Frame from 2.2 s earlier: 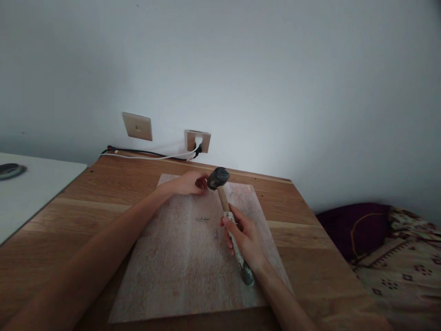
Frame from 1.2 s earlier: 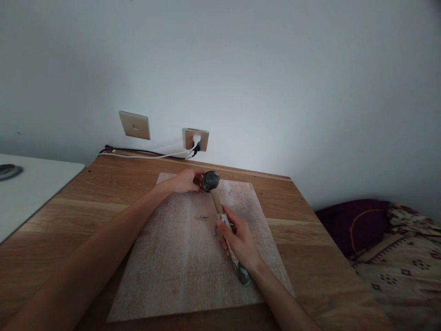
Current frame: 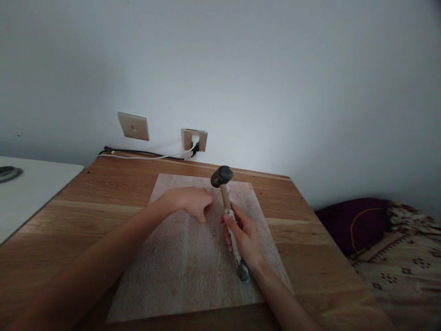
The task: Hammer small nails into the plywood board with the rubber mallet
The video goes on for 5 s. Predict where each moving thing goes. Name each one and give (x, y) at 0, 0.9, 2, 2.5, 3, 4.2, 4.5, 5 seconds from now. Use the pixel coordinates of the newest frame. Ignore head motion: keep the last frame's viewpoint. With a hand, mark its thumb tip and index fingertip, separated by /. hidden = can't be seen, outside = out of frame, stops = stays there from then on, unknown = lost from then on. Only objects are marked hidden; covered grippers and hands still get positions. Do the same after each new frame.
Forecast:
rubber mallet: (229, 215) (228, 217) (222, 217) (217, 218) stops
left hand: (200, 221)/(200, 218) (189, 190)/(194, 195) (193, 193)/(200, 190) (196, 194)/(205, 185) unknown
right hand: (222, 213)/(220, 212) (220, 215)/(217, 209) (214, 219)/(211, 215) (209, 220)/(207, 208) (208, 221)/(209, 206) stops

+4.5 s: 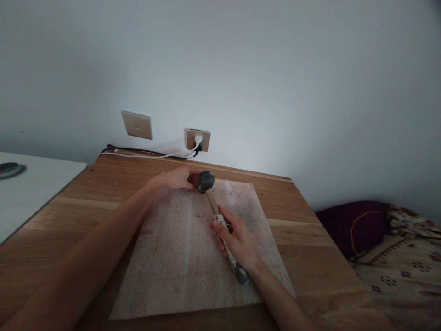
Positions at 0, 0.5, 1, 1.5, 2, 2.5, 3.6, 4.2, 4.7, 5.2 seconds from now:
rubber mallet: (219, 219) (220, 218) (219, 218) (235, 213) (240, 211) (240, 212) (216, 215) (210, 216) stops
small nail: hidden hidden hidden hidden hidden (196, 175) (191, 183) (190, 183) (192, 184) (194, 186)
left hand: (198, 193)/(205, 187) (197, 193)/(205, 188) (197, 193)/(204, 188) (197, 197)/(201, 189) (211, 235)/(218, 236) (194, 182)/(196, 181) (190, 189)/(190, 187) (190, 189)/(188, 187) (190, 189)/(193, 178) unknown
right hand: (212, 220)/(211, 205) (212, 219)/(212, 205) (212, 220)/(211, 205) (230, 208)/(226, 205) (237, 207)/(232, 203) (237, 207)/(231, 210) (210, 212)/(206, 207) (203, 219)/(200, 216) (201, 221)/(197, 212) (200, 222)/(197, 213)

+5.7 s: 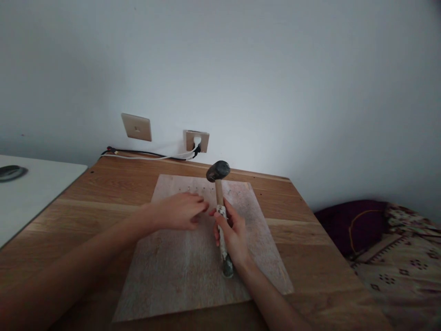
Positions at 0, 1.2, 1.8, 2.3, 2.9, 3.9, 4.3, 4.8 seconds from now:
rubber mallet: (221, 212) (198, 215) (197, 219) (200, 218) (225, 245) (221, 238) stops
plywood board: (203, 234) (203, 234) (203, 234) (203, 234) (203, 234) (230, 233) (275, 233) (249, 234)
small nail: hidden (176, 184) (179, 185) (181, 185) (182, 186) (204, 189) hidden hidden
left hand: (194, 220)/(199, 215) (181, 190)/(185, 184) (180, 190)/(187, 179) (181, 191)/(186, 183) (182, 192)/(185, 183) (182, 194)/(185, 170) (234, 198)/(235, 187) (212, 197)/(208, 192)
right hand: (214, 212)/(212, 203) (191, 220)/(188, 218) (188, 222)/(185, 212) (191, 222)/(197, 198) (212, 242)/(216, 242) (265, 261)/(260, 253) (334, 266)/(332, 254) (316, 262)/(309, 252)

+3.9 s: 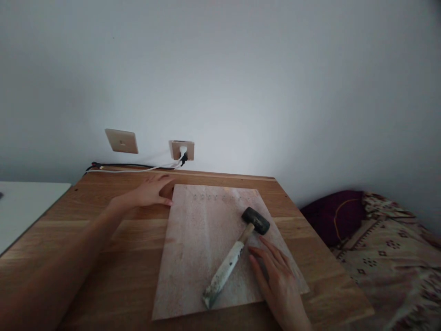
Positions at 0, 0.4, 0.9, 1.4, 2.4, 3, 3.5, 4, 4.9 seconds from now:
plywood board: (220, 236) (264, 232) (240, 236) (200, 235) stops
left hand: (173, 203)/(174, 179) (223, 202)/(224, 191) (202, 204)/(198, 199) (168, 197)/(168, 188) (175, 190)/(179, 193) (184, 188)/(182, 191) (180, 182)/(174, 185) (184, 193)/(186, 190) (189, 193)/(186, 198)
right hand: (254, 259)/(249, 252) (318, 256)/(316, 246) (301, 255)/(296, 246) (263, 226)/(260, 218) (228, 192)/(223, 190) (218, 191)/(215, 192) (211, 191)/(204, 191) (203, 191)/(197, 192) (197, 191)/(191, 194)

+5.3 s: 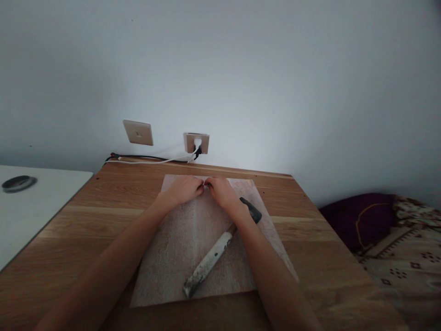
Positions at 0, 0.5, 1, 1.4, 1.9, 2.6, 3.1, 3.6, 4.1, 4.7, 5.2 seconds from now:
rubber mallet: (226, 238) (226, 238) (226, 238) (226, 238) (226, 238) (226, 238) (226, 238) (226, 238) (226, 238) (238, 261) (265, 246)
plywood board: (212, 229) (212, 229) (212, 229) (212, 229) (212, 229) (208, 226) (145, 224) (146, 223) (202, 238) stops
bunch of small nails: hidden (206, 183) (210, 194) (213, 201) (207, 225) stops
left hand: (201, 189)/(199, 193) (209, 172)/(210, 178) unknown
right hand: (211, 185)/(203, 186) (211, 176)/(203, 173) (215, 173)/(208, 166) (218, 172)/(211, 167) (226, 167)/(219, 161) (264, 242)/(260, 229) (206, 248)/(205, 230) (206, 249)/(205, 230) (264, 249)/(261, 237) (231, 253)/(229, 261) (261, 239)/(256, 217)

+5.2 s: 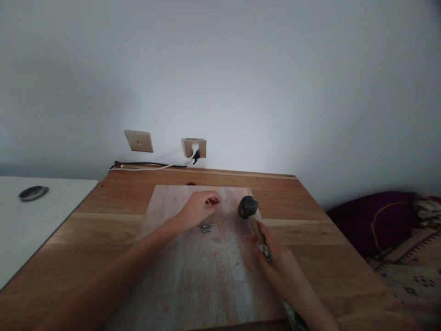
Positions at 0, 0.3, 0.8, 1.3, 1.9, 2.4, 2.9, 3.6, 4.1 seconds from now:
rubber mallet: (265, 250) (275, 247) (269, 233) (267, 238) (268, 238) (267, 237) (267, 237) (260, 228) (254, 232)
small nail: (218, 201) (237, 197) (239, 194) (237, 196) (237, 200) (237, 200) hidden hidden hidden
small nail: hidden hidden hidden hidden hidden (226, 205) (228, 196) stops
left hand: (215, 205)/(220, 205) (234, 200)/(239, 201) (236, 201)/(241, 194) (236, 201)/(241, 189) (226, 206)/(229, 201) (218, 211)/(221, 213) (225, 199)/(228, 200) (226, 200)/(228, 201) (225, 200)/(230, 190)
right hand: (259, 244)/(255, 220) (264, 238)/(261, 223) (258, 217)/(256, 206) (255, 223)/(253, 208) (254, 223)/(254, 209) (254, 222)/(254, 208) (254, 222)/(256, 206) (249, 217)/(248, 201) (244, 225)/(243, 206)

